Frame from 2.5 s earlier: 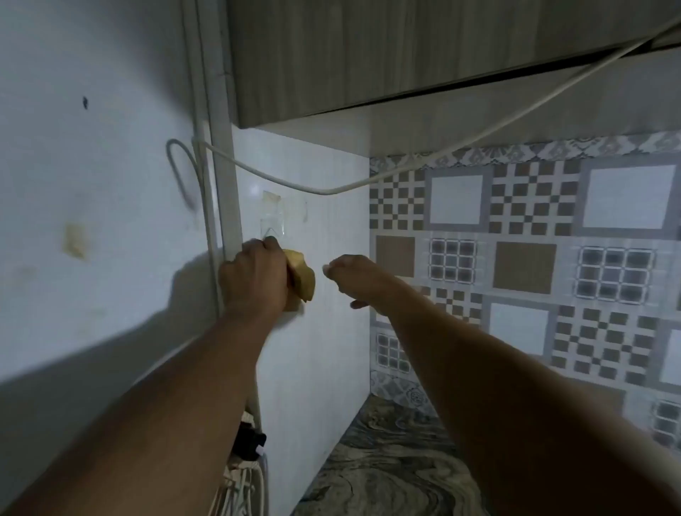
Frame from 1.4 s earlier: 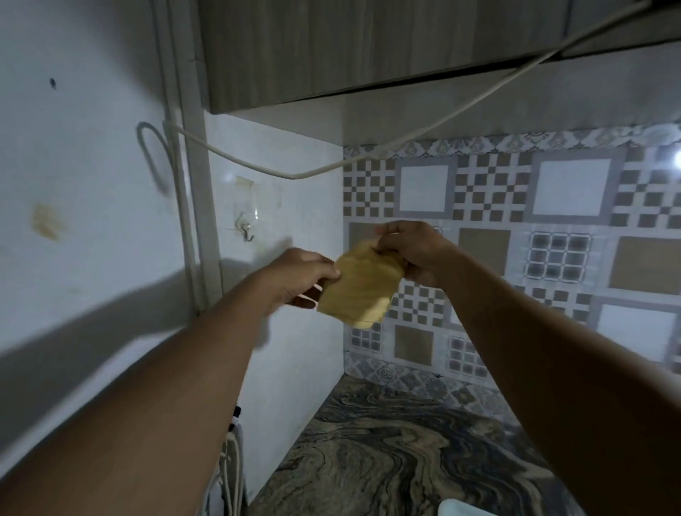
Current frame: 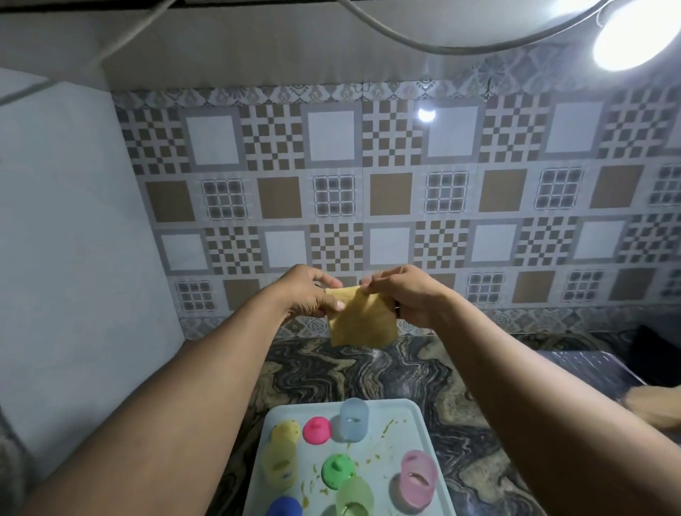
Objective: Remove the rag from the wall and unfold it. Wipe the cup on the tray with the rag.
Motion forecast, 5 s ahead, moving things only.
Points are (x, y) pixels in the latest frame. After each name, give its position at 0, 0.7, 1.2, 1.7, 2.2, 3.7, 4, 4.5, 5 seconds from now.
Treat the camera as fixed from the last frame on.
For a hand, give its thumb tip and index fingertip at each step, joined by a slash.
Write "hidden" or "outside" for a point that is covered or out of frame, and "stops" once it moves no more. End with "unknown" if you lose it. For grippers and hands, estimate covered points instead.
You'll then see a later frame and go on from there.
yellow rag: (363, 317) (354, 330) (346, 371) (345, 431) (338, 414) (308, 391) (307, 387) (302, 386) (320, 380)
translucent yellow cup: (280, 464) (280, 464) (280, 464) (278, 471) (280, 447) (287, 361) (284, 357) (280, 355) (304, 347)
left hand: (341, 313)/(341, 293) (336, 310)/(327, 320) (326, 343)/(315, 358) (296, 463)/(283, 459) (283, 434)/(281, 439) (305, 347)/(312, 348) (302, 344)/(307, 349) (299, 341)/(306, 343) (305, 358)/(305, 360)
right hand: (363, 290)/(361, 294) (362, 310)/(354, 315) (350, 353)/(338, 354) (362, 389)/(333, 413) (353, 379)/(335, 392) (319, 352)/(303, 354) (322, 348)/(306, 353) (310, 350)/(297, 352) (344, 337)/(324, 344)

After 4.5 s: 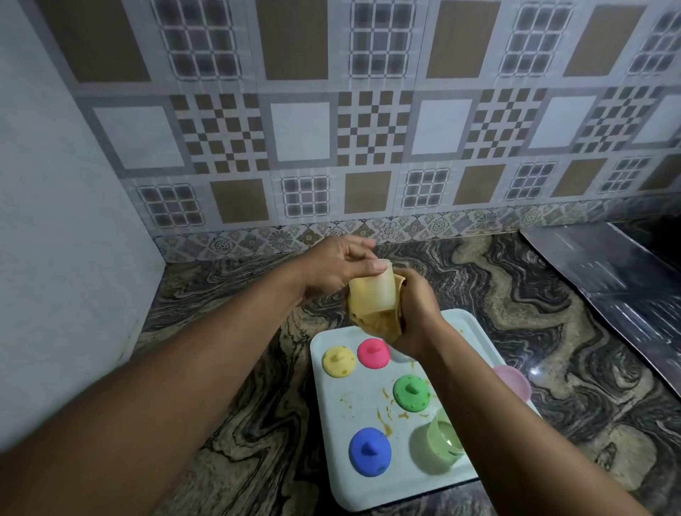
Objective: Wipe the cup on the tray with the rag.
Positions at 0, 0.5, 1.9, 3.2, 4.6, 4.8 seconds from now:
yellow rag: (381, 318) (400, 308) (403, 316) (406, 331) (404, 332) (400, 332)
translucent yellow cup: (372, 289) (402, 275) (388, 286) (391, 303) (385, 303) (385, 305)
left hand: (380, 266)/(384, 266) (390, 286)/(385, 288) (390, 310)/(383, 263) (385, 330)/(394, 283) (387, 330)/(379, 272) (372, 326)/(387, 293)
right hand: (386, 274)/(363, 276) (431, 254)/(396, 264) (411, 269)/(383, 261) (413, 279)/(390, 275) (411, 279)/(387, 275) (407, 283)/(388, 285)

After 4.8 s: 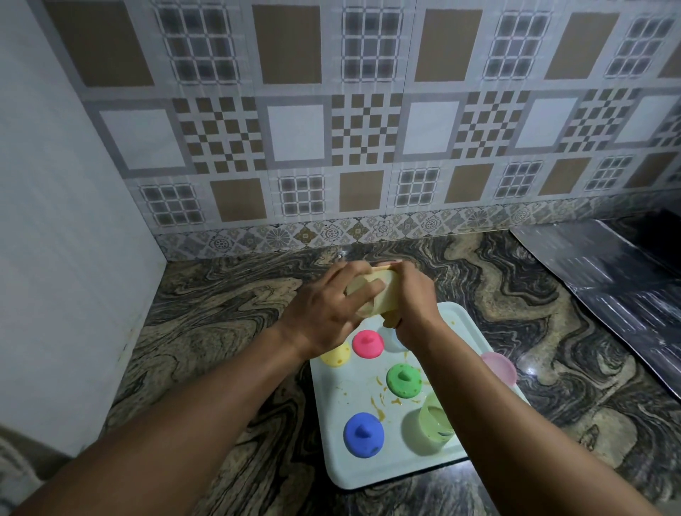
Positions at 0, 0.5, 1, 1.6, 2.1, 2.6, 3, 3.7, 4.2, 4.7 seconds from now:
yellow rag: (390, 318) (384, 307) (378, 298) (366, 342) (400, 335) (389, 337) (361, 309) (389, 306) (381, 304) (395, 325)
translucent yellow cup: (376, 291) (351, 285) (305, 304) (276, 369) (292, 359) stops
yellow lid with knob: (335, 354) (335, 354) (335, 354) (335, 354) (342, 351) (345, 339) (353, 300) (369, 285) (374, 289) (373, 313)
left hand: (364, 312)/(377, 279) (351, 269)/(359, 290) (328, 306)/(319, 281) (302, 387)/(290, 344) (344, 344)/(336, 332) (343, 333)/(339, 331) (351, 294)/(348, 289) (365, 286)/(359, 290) (357, 275)/(352, 285) (367, 296)/(363, 299)
right hand: (397, 272)/(379, 274) (371, 255)/(356, 255) (401, 254)/(372, 275) (372, 334)/(363, 329) (403, 324)/(394, 324) (386, 332)/(375, 331) (377, 334)/(365, 297) (406, 278)/(372, 282) (383, 289)/(376, 287) (386, 296)/(388, 293)

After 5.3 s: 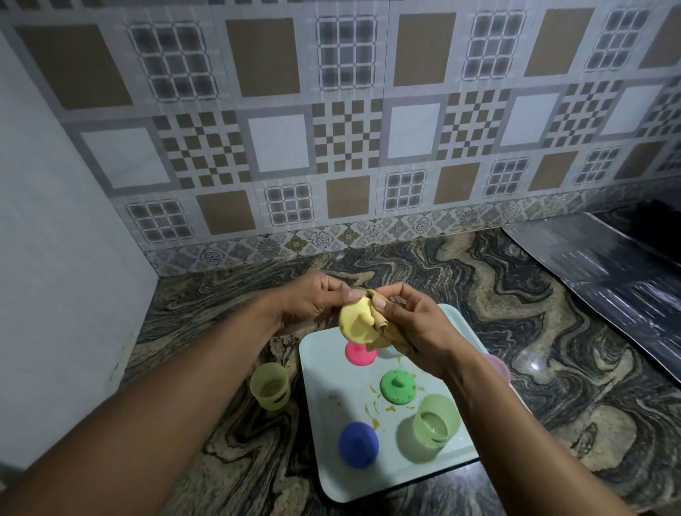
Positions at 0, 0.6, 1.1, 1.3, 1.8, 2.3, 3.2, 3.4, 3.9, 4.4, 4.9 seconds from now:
yellow rag: (387, 331) (380, 325) (376, 324) (362, 329) (359, 326) (380, 327) (364, 330) (379, 322) (370, 323) (356, 318) (350, 315)
yellow lid with knob: (359, 320) (349, 312) (347, 314) (350, 302) (349, 296) (348, 313) (351, 302) (350, 305) (342, 307) (330, 303) (328, 299)
left hand: (360, 298)/(359, 312) (362, 262)/(344, 291) (362, 259)/(342, 296) (332, 253)/(335, 289) (308, 243)/(332, 270) (351, 246)/(339, 293) (318, 253)/(332, 280) (342, 248)/(350, 291) (338, 253)/(344, 290) (324, 250)/(331, 283) (320, 249)/(326, 277)
right hand: (373, 302)/(374, 299) (367, 297)/(365, 294) (366, 297)/(369, 294) (359, 300)/(365, 303) (359, 296)/(362, 297) (362, 298)/(363, 294) (363, 303)/(367, 301) (368, 294)/(371, 294) (359, 294)/(360, 295) (347, 290)/(351, 290) (344, 288)/(349, 287)

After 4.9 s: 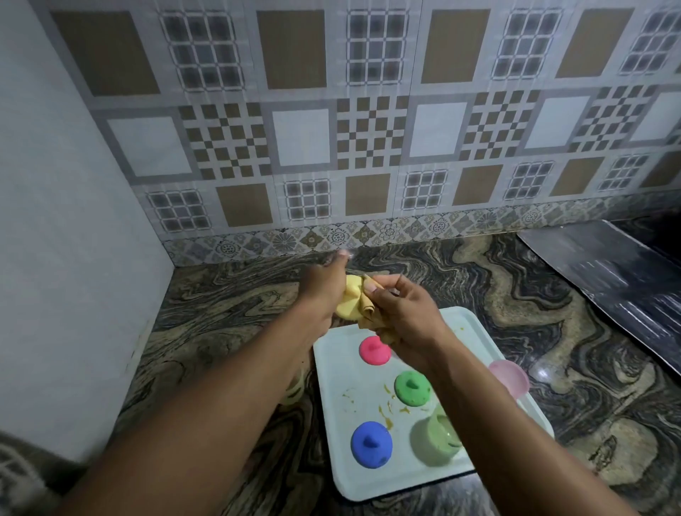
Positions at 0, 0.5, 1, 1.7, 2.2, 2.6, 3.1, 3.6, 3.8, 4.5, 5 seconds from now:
yellow rag: (371, 314) (360, 308) (367, 304) (337, 367) (342, 374) (336, 372) (342, 369) (350, 362) (349, 359) (476, 332) (452, 338)
yellow lid with knob: (350, 297) (347, 290) (353, 293) (287, 373) (289, 373) (291, 374) (297, 372) (291, 370) (292, 369) (281, 364) hidden
translucent blue cup: hidden hidden hidden (412, 336) (412, 336) (412, 336) (412, 336) (412, 336) (412, 336) (426, 330) (421, 314)
left hand: (342, 246)/(346, 274) (330, 248)/(336, 274) (350, 292)/(348, 281) (283, 367)/(281, 362) (287, 372)/(282, 364) (295, 390)/(285, 364) (302, 393)/(290, 350) (304, 391)/(291, 354) (311, 388)/(294, 350) (423, 338)/(425, 323) (423, 299)/(425, 310)
right hand: (366, 286)/(371, 285) (360, 288)/(365, 287) (368, 282)/(372, 284) (334, 326)/(334, 350) (335, 340)/(337, 355) (336, 329)/(330, 356) (350, 354)/(335, 354) (356, 346)/(346, 346) (363, 342)/(345, 342) (485, 316)/(473, 310) (440, 284)/(421, 301)

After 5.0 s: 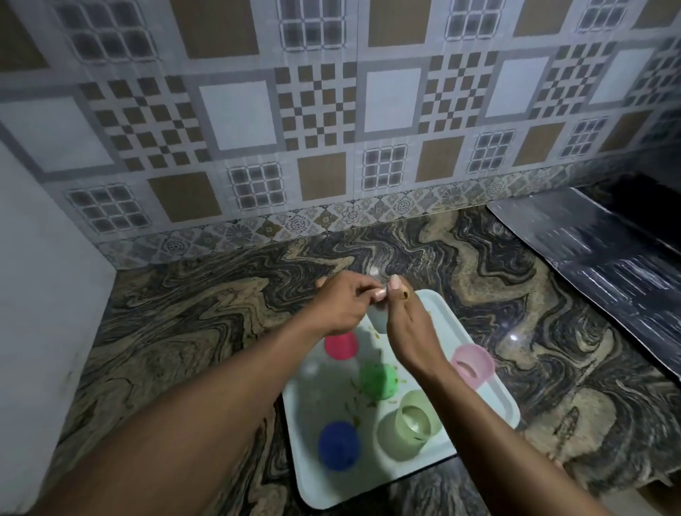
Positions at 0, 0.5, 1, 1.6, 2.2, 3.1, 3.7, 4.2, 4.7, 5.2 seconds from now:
yellow rag: (413, 331) (387, 341) (391, 342) (384, 326) (378, 272) (364, 278) hidden hidden (383, 297) (349, 325)
translucent blue cup: (379, 309) (374, 311) (376, 311) (370, 298) (364, 300) (355, 309) (354, 306) (360, 311) (355, 323) (259, 320)
left hand: (382, 291)/(385, 302) (369, 284)/(375, 290) (375, 284)/(382, 288) (359, 285)/(367, 285) (366, 314)/(359, 276) (361, 330)/(352, 278) (366, 327)/(349, 270) (354, 335)/(361, 282) (344, 346)/(351, 300) (271, 332)/(267, 299)
right hand: (395, 276)/(379, 294) (384, 287)/(353, 304) (385, 295)/(354, 302) (402, 283)/(367, 287) (397, 272)/(383, 257) (383, 280)/(363, 283) (384, 279)/(364, 280) (387, 283)/(366, 282) (378, 302)/(362, 300) (357, 277)/(328, 310)

